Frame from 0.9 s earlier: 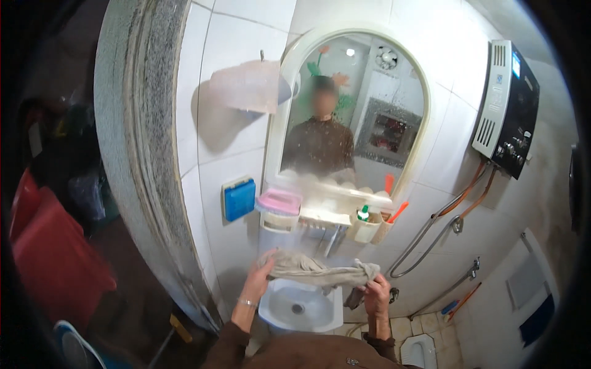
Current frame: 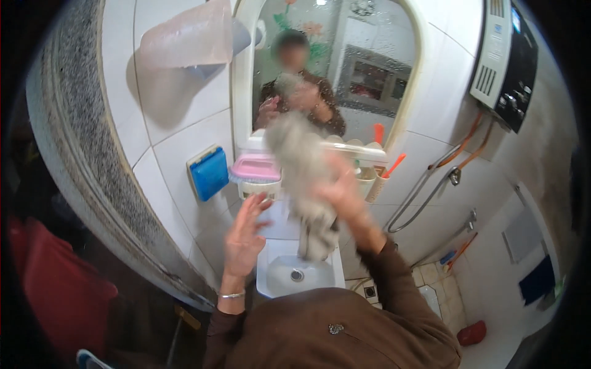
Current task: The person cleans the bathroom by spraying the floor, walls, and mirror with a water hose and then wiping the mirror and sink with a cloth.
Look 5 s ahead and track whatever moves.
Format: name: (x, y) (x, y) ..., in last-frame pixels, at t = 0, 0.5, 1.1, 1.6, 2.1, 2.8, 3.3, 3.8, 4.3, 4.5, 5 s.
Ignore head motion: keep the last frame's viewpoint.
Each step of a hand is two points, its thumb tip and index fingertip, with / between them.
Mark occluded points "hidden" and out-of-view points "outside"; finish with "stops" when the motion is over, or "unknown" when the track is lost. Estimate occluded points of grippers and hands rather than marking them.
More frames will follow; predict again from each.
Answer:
grey-beige cloth: (303, 175) (353, 38) (292, 136) (308, 131) (323, 127) (337, 114) (347, 105) (354, 34) (285, 118) (276, 134) (306, 180)
left hand: (268, 234)/(255, 195) (167, 251)/(153, 243) (165, 242)/(158, 234) (161, 246)/(155, 238) (160, 246)/(154, 237) (160, 250)/(156, 243) stops
right hand: (310, 184)/(310, 153) outside (298, 143)/(286, 128) (370, 6)/outside (334, 141)/(321, 118) (381, 66)/(388, 40) (360, 120)/(370, 100) (303, 14)/outside (272, 117)/(265, 97) (284, 137)/(277, 128) (320, 193)/(313, 182)

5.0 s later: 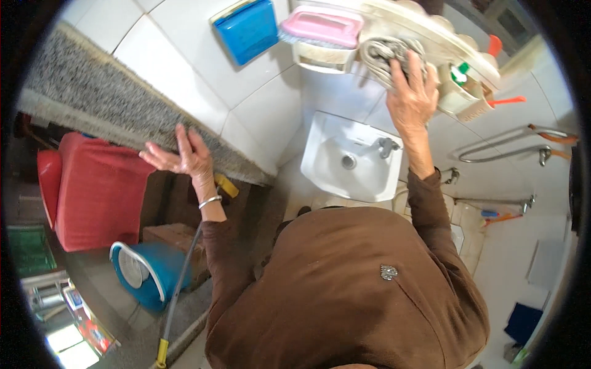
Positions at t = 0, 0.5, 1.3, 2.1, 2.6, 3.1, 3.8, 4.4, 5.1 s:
grey-beige cloth: (388, 57) (199, 46) (277, 8) (131, 86) hidden hidden (398, 148) (363, 197) (368, 192)
left hand: (189, 129)/(181, 121) (193, 131)/(188, 123) (188, 131)/(180, 122) (202, 131)/(198, 125) (187, 139)/(185, 130) (171, 148)/(164, 139) (169, 150)/(154, 142) (177, 145)/(167, 135) (180, 149)/(176, 138)
right hand: (401, 79)/(396, 62) (229, 54)/(212, 31) (289, 16)/outside (192, 92)/(131, 66) unknown

